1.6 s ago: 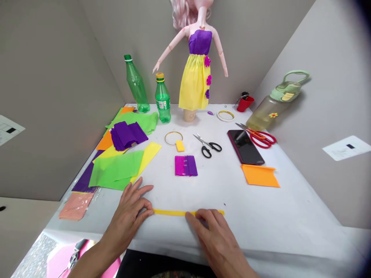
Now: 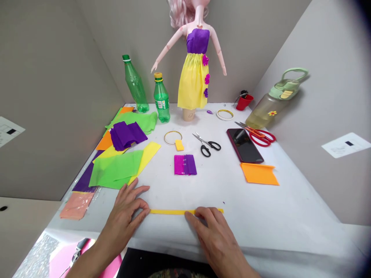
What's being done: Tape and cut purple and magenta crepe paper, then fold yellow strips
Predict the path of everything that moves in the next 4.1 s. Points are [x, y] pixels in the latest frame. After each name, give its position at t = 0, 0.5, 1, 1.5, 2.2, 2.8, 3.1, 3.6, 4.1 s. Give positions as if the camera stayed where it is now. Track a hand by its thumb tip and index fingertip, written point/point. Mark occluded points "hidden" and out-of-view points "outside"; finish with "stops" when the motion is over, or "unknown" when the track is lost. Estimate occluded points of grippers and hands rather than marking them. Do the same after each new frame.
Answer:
long narrow yellow paper strip: [184, 212] [185, 212] [184, 212] [184, 212] [184, 212] [191, 212] [196, 209] [194, 204] [192, 180]
left hand: [147, 208]/[146, 212] [147, 207]/[143, 211] [136, 215]/[161, 211] [128, 224]/[143, 207] [170, 259]/[163, 216] [177, 216]/[181, 208] [197, 217]/[200, 207] [196, 210]/[202, 205] [202, 186]/[197, 176]
right hand: [204, 227]/[186, 214] [203, 226]/[186, 214] [203, 226]/[186, 214] [204, 227]/[186, 214] [202, 226]/[186, 214] [217, 210]/[213, 208] [217, 210]/[213, 212] [217, 208]/[208, 199] [211, 168]/[211, 171]

